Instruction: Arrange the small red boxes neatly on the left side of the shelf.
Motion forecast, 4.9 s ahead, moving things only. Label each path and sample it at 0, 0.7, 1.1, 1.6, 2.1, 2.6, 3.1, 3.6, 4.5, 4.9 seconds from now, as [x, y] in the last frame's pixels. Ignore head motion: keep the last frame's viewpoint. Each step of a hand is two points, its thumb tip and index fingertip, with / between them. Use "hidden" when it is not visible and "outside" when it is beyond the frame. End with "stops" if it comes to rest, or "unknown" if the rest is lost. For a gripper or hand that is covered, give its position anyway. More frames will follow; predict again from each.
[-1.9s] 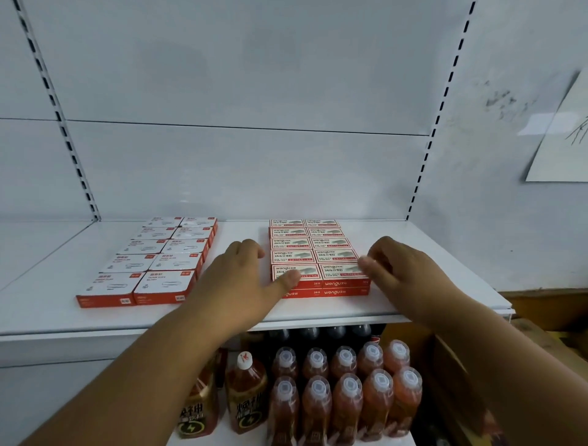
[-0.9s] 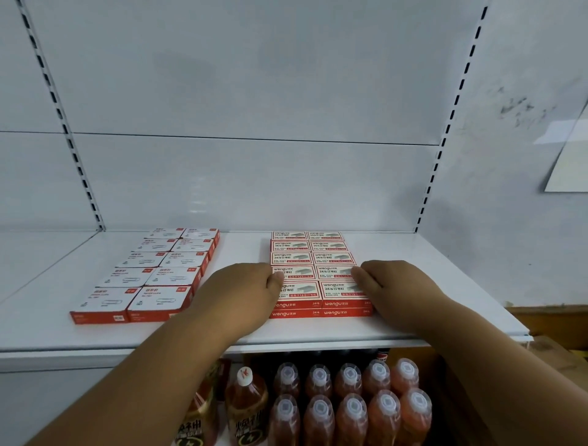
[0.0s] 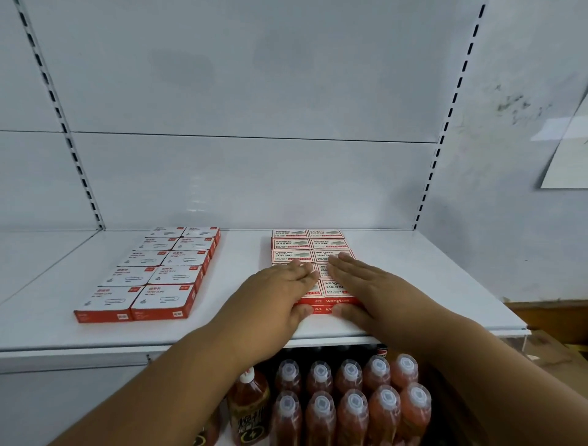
left hand: [315, 301]/[324, 261] [309, 272]/[307, 244] [289, 231]/[293, 231] [301, 244]/[303, 231] [289, 218]/[289, 215] [287, 228]/[298, 224] [296, 229]/[298, 227] [298, 226]/[298, 228] [299, 228]/[303, 230] [275, 225]/[275, 228]
right hand: [330, 306]/[324, 257] [328, 273]/[321, 245] [340, 213]/[330, 224] [322, 232]/[322, 229] [341, 199]/[329, 219] [328, 227]/[323, 235] [316, 230]/[313, 226] [315, 229]/[314, 228] [319, 223]/[318, 236] [348, 212]/[337, 225]

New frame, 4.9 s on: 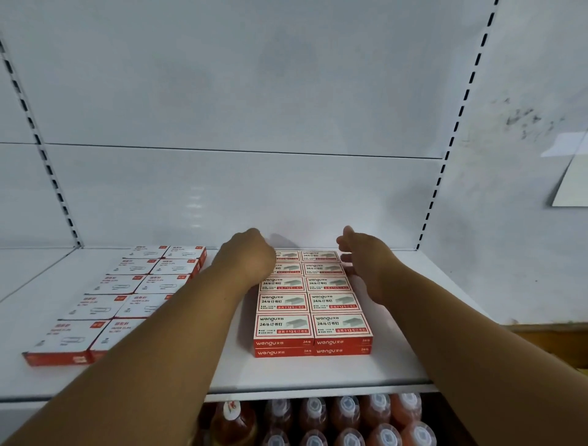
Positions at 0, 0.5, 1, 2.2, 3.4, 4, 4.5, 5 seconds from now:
left hand: [265, 246]/[265, 249] [261, 256]/[257, 273] [261, 248]/[257, 264] [270, 255]/[255, 268] [275, 268]/[259, 295] [278, 271]/[259, 300] [274, 287]/[255, 318] [276, 287]/[260, 315]
right hand: [344, 233]/[333, 247] [332, 250]/[342, 266] [327, 246]/[341, 266] [329, 257]/[351, 281] [332, 265]/[356, 289] [332, 271]/[354, 297] [336, 284]/[354, 315] [342, 285]/[365, 321]

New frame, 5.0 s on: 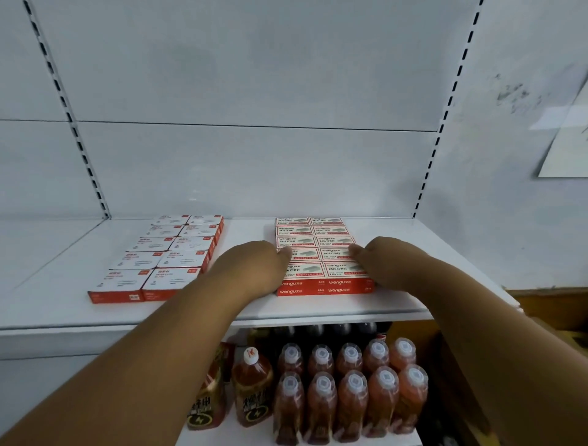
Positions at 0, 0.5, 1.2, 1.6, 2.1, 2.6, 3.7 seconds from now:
left hand: [291, 243]/[276, 269] [298, 250]/[277, 237] [308, 283]/[315, 259] [320, 285]/[324, 246] [333, 281]/[334, 243] [332, 278]/[315, 235] [301, 226]/[304, 210]
right hand: [348, 241]/[367, 272] [354, 244]/[370, 247] [341, 288]/[336, 264] [351, 288]/[346, 261] [348, 286]/[346, 262] [337, 255]/[330, 240] [324, 225]/[321, 218]

